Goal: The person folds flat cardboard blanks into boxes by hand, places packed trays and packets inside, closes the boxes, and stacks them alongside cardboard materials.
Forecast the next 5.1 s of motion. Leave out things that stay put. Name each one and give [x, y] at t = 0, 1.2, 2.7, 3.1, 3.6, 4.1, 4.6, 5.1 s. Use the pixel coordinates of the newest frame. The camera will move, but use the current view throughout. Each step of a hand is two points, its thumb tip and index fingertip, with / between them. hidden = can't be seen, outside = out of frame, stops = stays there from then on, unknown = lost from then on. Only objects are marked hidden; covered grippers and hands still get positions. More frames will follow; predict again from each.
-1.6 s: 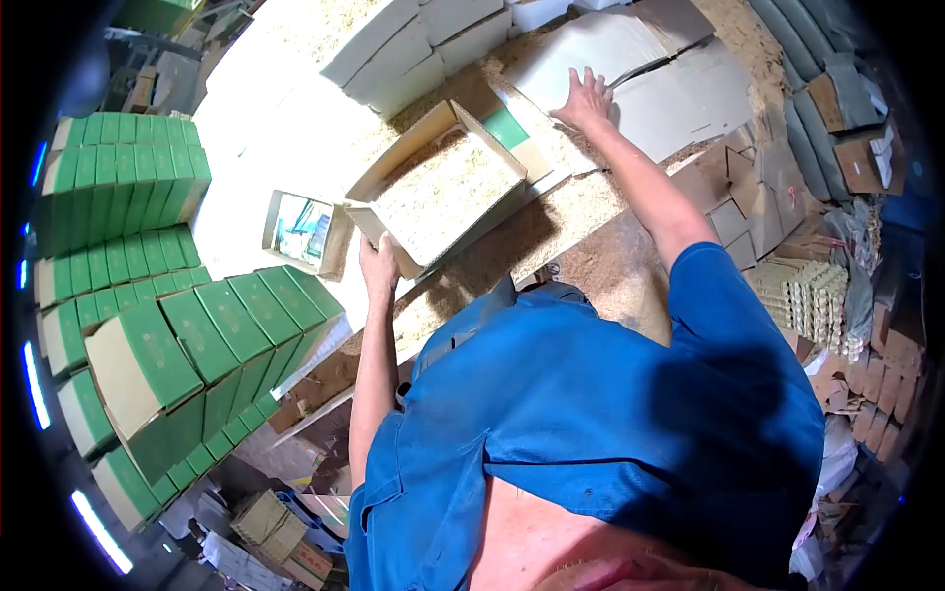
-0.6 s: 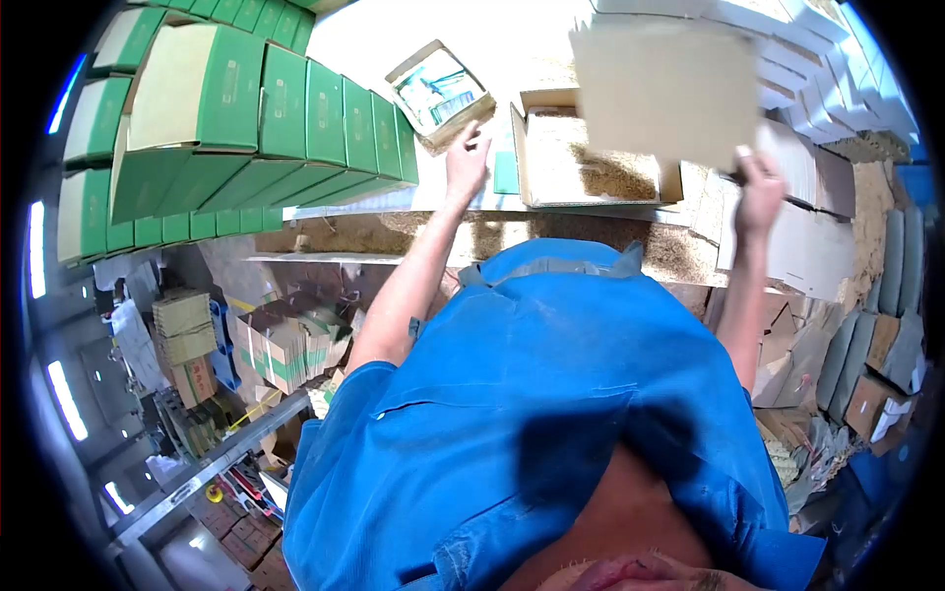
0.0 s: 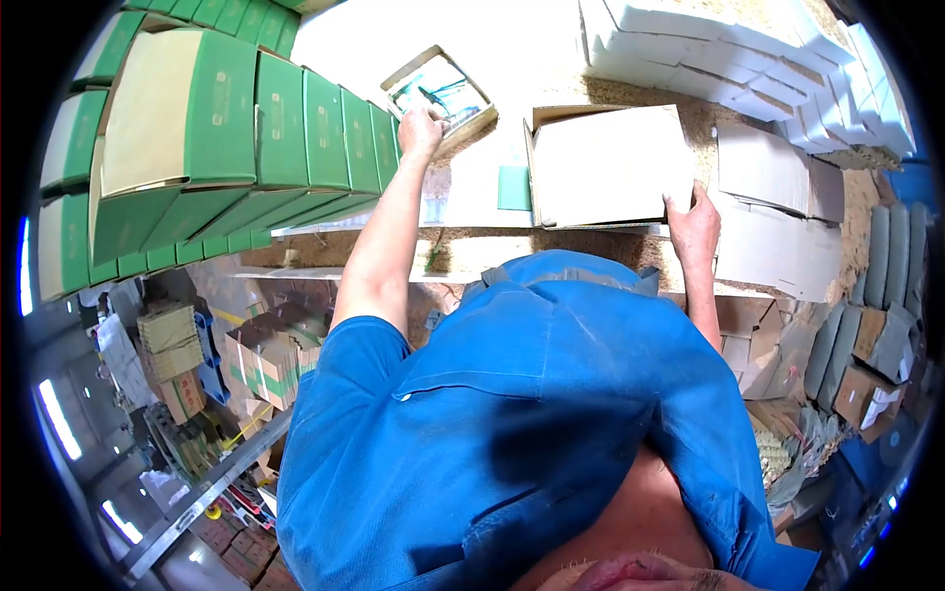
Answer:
green and brown cardboard box: [605, 165] [605, 165] [607, 174] [596, 170] [593, 172] [547, 43] [101, 170] [99, 177]
plain cardboard sheet: [613, 165] [600, 180] [598, 184] [598, 184] [595, 181] [513, 32] hidden hidden
small blue and white packet: [418, 100] [476, 99] hidden hidden hidden hidden hidden hidden
left hand: [445, 124]/[440, 123] [472, 108]/[464, 110] [524, 158]/[522, 136] [564, 192]/[561, 156] [546, 192]/[546, 155] [215, 265]/[207, 248] [109, 253]/[122, 233] [120, 263]/[139, 235]
right hand: [674, 194]/[686, 187] [644, 190]/[657, 176] [672, 166]/[679, 153] [636, 190]/[647, 171] [648, 182]/[649, 161] [668, 62]/[635, 53] [91, 90]/[151, 41] [104, 139]/[159, 118]

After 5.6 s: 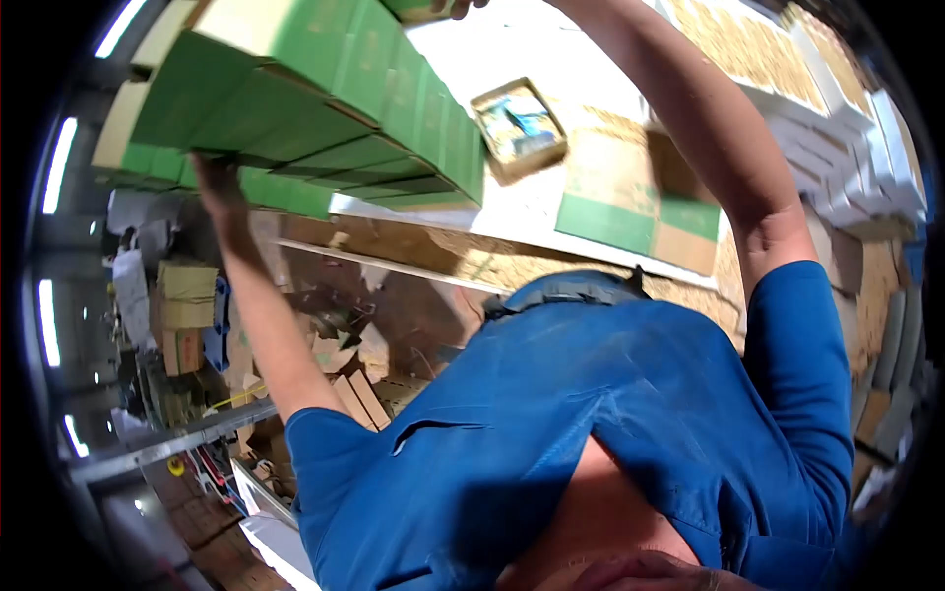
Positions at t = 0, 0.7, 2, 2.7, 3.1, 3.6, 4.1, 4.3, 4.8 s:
green and brown cardboard box: [638, 195] [643, 202] [693, 217] [693, 241] [701, 212] [685, 181] [671, 186] [681, 190] [678, 200]
left hand: [189, 159]/[198, 138] [553, 240]/[540, 217] [599, 155]/[595, 151] [633, 218]/[628, 212] [632, 161]/[636, 142] [653, 217]/[637, 170] [630, 193]/[625, 131] [631, 195]/[600, 134] [628, 188]/[621, 144]
right hand: outside [700, 259]/[712, 246] [773, 219]/[768, 220] [764, 247]/[764, 240] [752, 213]/[755, 187] [700, 166]/[731, 156] [699, 179]/[707, 167] [711, 143]/[715, 129] [700, 258]/[718, 224]

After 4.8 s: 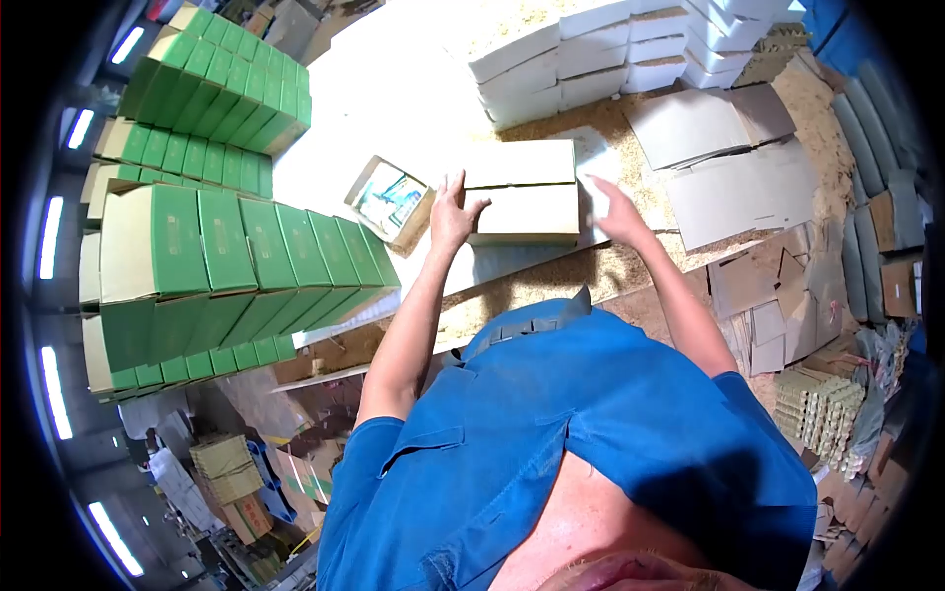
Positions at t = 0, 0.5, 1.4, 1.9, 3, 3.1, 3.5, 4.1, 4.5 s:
green and brown cardboard box: [520, 189] [542, 231] [542, 224] [549, 213] [500, 224] [499, 224] [547, 222] [533, 208] [548, 203]
white foam tray packed with husks: [524, 21] [524, 21] [524, 21] [468, 24] [580, 203] [571, 209] [539, 199] [537, 209] [540, 216]
left hand: [487, 202]/[460, 169] [456, 208]/[475, 218] [504, 236]/[482, 216] [502, 231]/[473, 207] [500, 229]/[480, 203] [498, 228]/[480, 205] [474, 222]/[482, 224] [484, 229]/[476, 215] [487, 220]/[475, 175]
right hand: [591, 217]/[591, 175] [594, 200]/[605, 153] [531, 144]/[563, 148] [505, 28]/[520, 35] [647, 192]/[639, 193] [634, 189]/[627, 191] [586, 175]/[590, 181] [584, 181]/[578, 166] [646, 162]/[653, 135]

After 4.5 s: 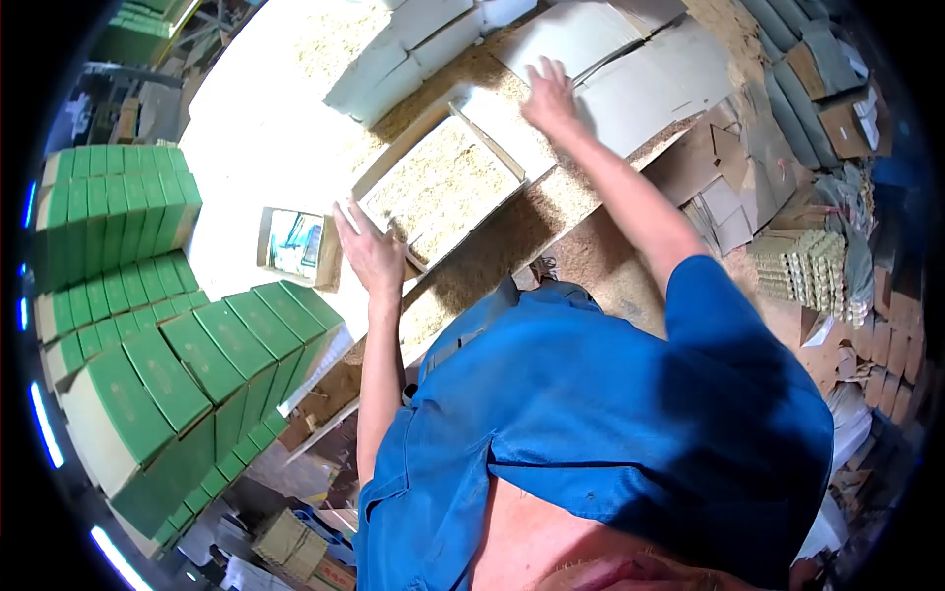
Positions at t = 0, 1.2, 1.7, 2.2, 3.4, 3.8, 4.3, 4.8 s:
plain cardboard sheet: [569, 47] [584, 73] [469, 104] [469, 180] [447, 195] stops
small blue and white packet: hidden hidden hidden hidden [284, 257] [263, 260] [405, 188] hidden
left hand: [384, 232]/[350, 196] [333, 253]/[328, 246] [292, 247]/[291, 249] [279, 242]/[279, 247] [282, 255]/[280, 260] [265, 257]/[262, 260] [394, 187]/[387, 186] [385, 231]/[376, 222]
right hand: [530, 97]/[528, 67] [606, 56]/[615, 53] [518, 42]/[523, 34] [496, 135]/[504, 134] [448, 196]/[447, 167] [433, 194]/[427, 177] [452, 143]/[446, 133] [488, 141]/[480, 140]

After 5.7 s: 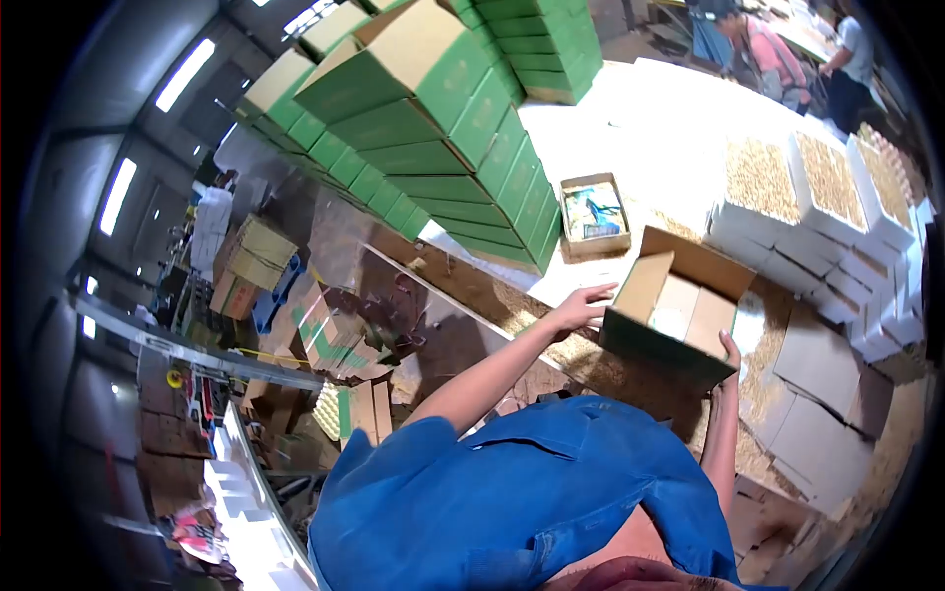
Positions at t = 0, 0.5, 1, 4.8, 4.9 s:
green and brown cardboard box: [673, 307] outside [356, 45] hidden hidden
stack of green boxes: [458, 163] [458, 163] [453, 137] hidden [530, 71]
left hand: [611, 312]/[618, 284] [325, 97]/[314, 86] [323, 109]/[328, 93] unknown
right hand: [724, 330]/[713, 324] outside [402, 35]/[409, 16] unknown

